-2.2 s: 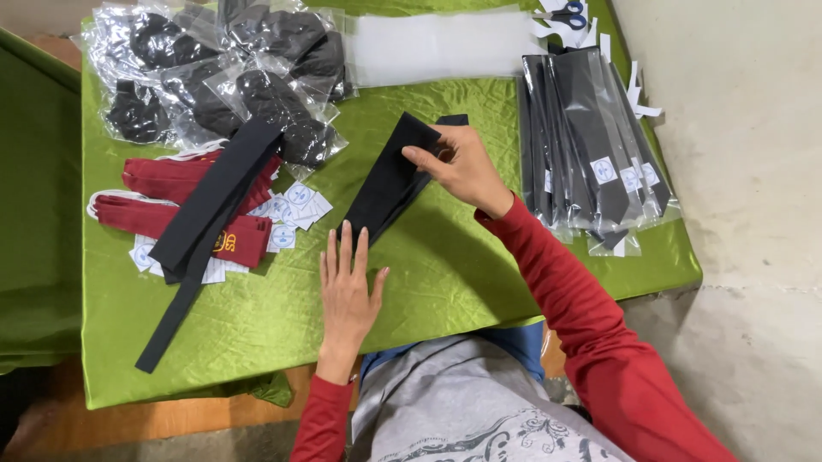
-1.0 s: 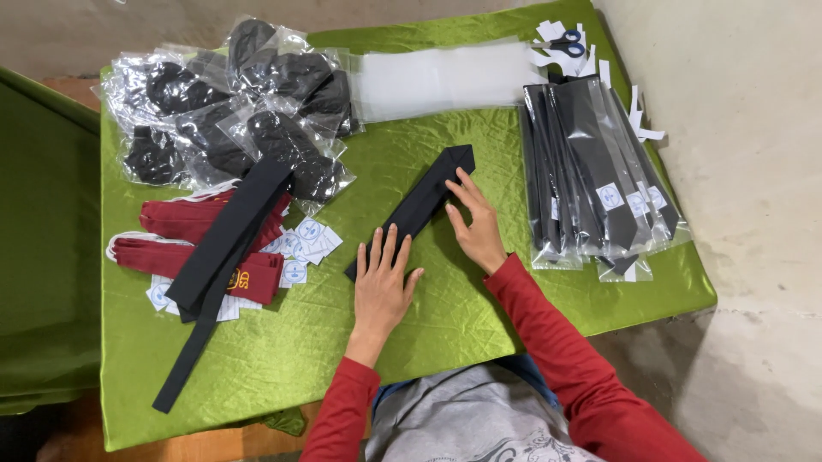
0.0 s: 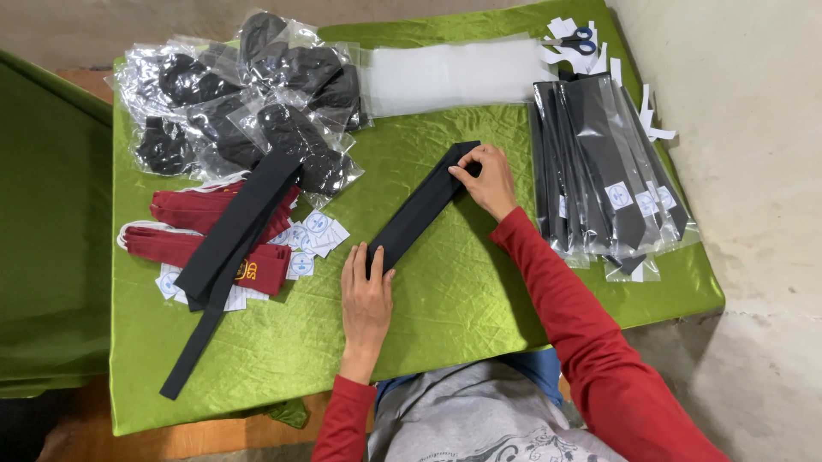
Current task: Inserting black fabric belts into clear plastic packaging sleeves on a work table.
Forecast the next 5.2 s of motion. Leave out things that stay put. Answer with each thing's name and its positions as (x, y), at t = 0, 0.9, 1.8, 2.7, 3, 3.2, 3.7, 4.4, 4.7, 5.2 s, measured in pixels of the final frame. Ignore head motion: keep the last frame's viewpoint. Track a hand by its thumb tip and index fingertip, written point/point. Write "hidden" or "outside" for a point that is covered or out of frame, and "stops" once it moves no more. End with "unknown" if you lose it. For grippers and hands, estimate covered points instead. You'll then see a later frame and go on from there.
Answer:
folded black necktie: (420, 208) (422, 212) (415, 215) (414, 233) (430, 257) (432, 260) (443, 254) stops
left hand: (393, 270)/(381, 248) (415, 283)/(401, 250) (408, 283)/(396, 252) (384, 274)/(370, 273) (421, 320)/(420, 327) (445, 332)/(434, 317) (433, 295)/(432, 268) (479, 307)/(459, 261) (477, 306)/(458, 261) (485, 299)/(461, 252)
right hand: (453, 173)/(461, 170) (459, 167)/(466, 148) (432, 173)/(432, 146) (468, 168)/(464, 162) (467, 183)/(459, 180) (479, 192)/(462, 185) (475, 211)/(464, 195) (426, 216)/(421, 184) (445, 165)/(445, 138) (460, 205)/(454, 181)

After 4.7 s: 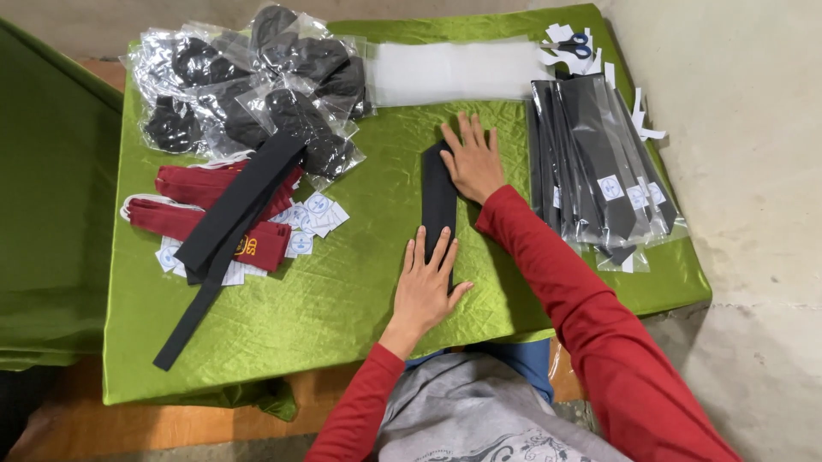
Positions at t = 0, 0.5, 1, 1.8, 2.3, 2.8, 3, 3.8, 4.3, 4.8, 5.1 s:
white label with blue logo: hidden hidden hidden hidden hidden hidden hidden hidden (332, 221) (429, 237) (455, 178)
left hand: (473, 284)/(455, 242) (482, 275)/(459, 231) (459, 253)/(458, 228) (459, 254)/(457, 229) (310, 219)/(298, 203) (314, 212)/(304, 194) (311, 211)/(303, 194) (311, 212)/(301, 195) (354, 203)/(353, 203) (430, 234)/(429, 216) (393, 247)/(389, 231)
right hand: (443, 151)/(444, 125) (458, 188)/(453, 165) (446, 206)/(433, 192) (445, 183)/(440, 163) (468, 168)/(460, 157) (473, 169)/(464, 165) (474, 169)/(464, 165) (495, 160)/(483, 156) (479, 167)/(469, 164) (437, 233)/(436, 235) (463, 173)/(462, 173)

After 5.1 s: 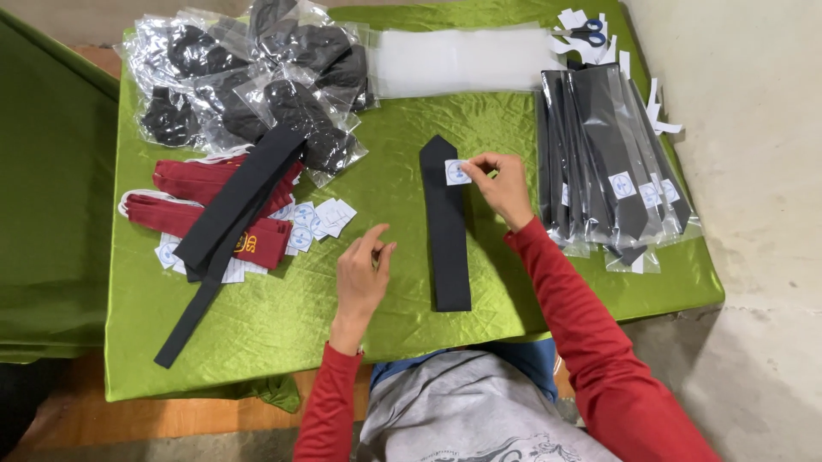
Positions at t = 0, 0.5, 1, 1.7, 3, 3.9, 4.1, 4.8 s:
white label with blue logo: (457, 172) (444, 172) stops
left hand: (391, 244)/(387, 228) (388, 256)/(388, 249) (387, 258)/(386, 253) (387, 261)/(388, 254) (303, 236)/(296, 225) (311, 221)/(312, 220) (334, 165)/(336, 166) (387, 84)/(373, 101)
right hand: (465, 167)/(464, 168) (453, 171)/(453, 166) (432, 198)/(435, 183) (496, 176)/(485, 176) (497, 176)/(486, 178) (514, 172)/(502, 173) (532, 169)/(522, 169) (514, 170)/(505, 171)

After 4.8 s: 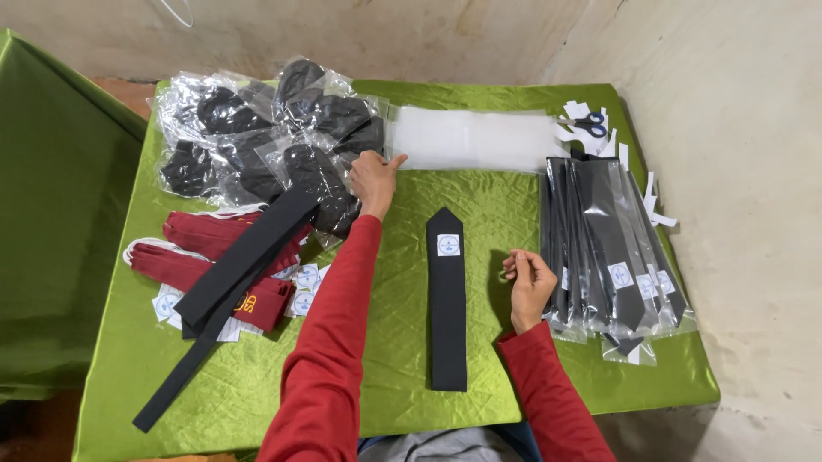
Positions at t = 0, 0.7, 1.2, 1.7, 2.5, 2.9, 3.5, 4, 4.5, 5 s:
clear plastic sleeve: hidden (473, 135) (470, 138) (457, 152) (354, 231) (364, 246) (358, 258) (366, 259) (373, 259) (374, 256)
left hand: (403, 159)/(388, 172) (391, 263)/(388, 263) (372, 286)/(373, 288) (388, 263)/(383, 246) (371, 280)/(376, 283) (369, 285)/(386, 299) (382, 299)/(382, 320) (378, 316)/(370, 311) (374, 324)/(370, 316) (370, 311)/(341, 291)
right hand: (521, 254)/(512, 253) (461, 169)/(460, 150) (470, 149)/(474, 150) (489, 120)/(490, 116) (378, 294)/(369, 261) (386, 297)/(379, 279) (399, 298)/(394, 292) (400, 299)/(403, 300) (452, 254)/(463, 242) (441, 254)/(462, 241)

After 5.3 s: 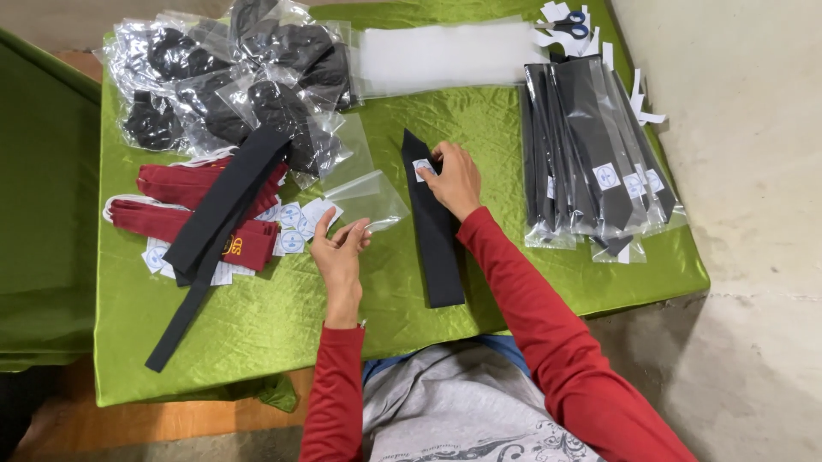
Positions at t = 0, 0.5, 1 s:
folded black necktie: (435, 221) (436, 225) (449, 286)
white label with blue logo: (423, 169) (420, 173) (432, 244)
left hand: (363, 224)/(330, 210) (351, 214)/(322, 199) (361, 193)/(335, 182)
right hand: (419, 174)/(435, 161) (418, 177)/(427, 156) (426, 246)/(427, 203)

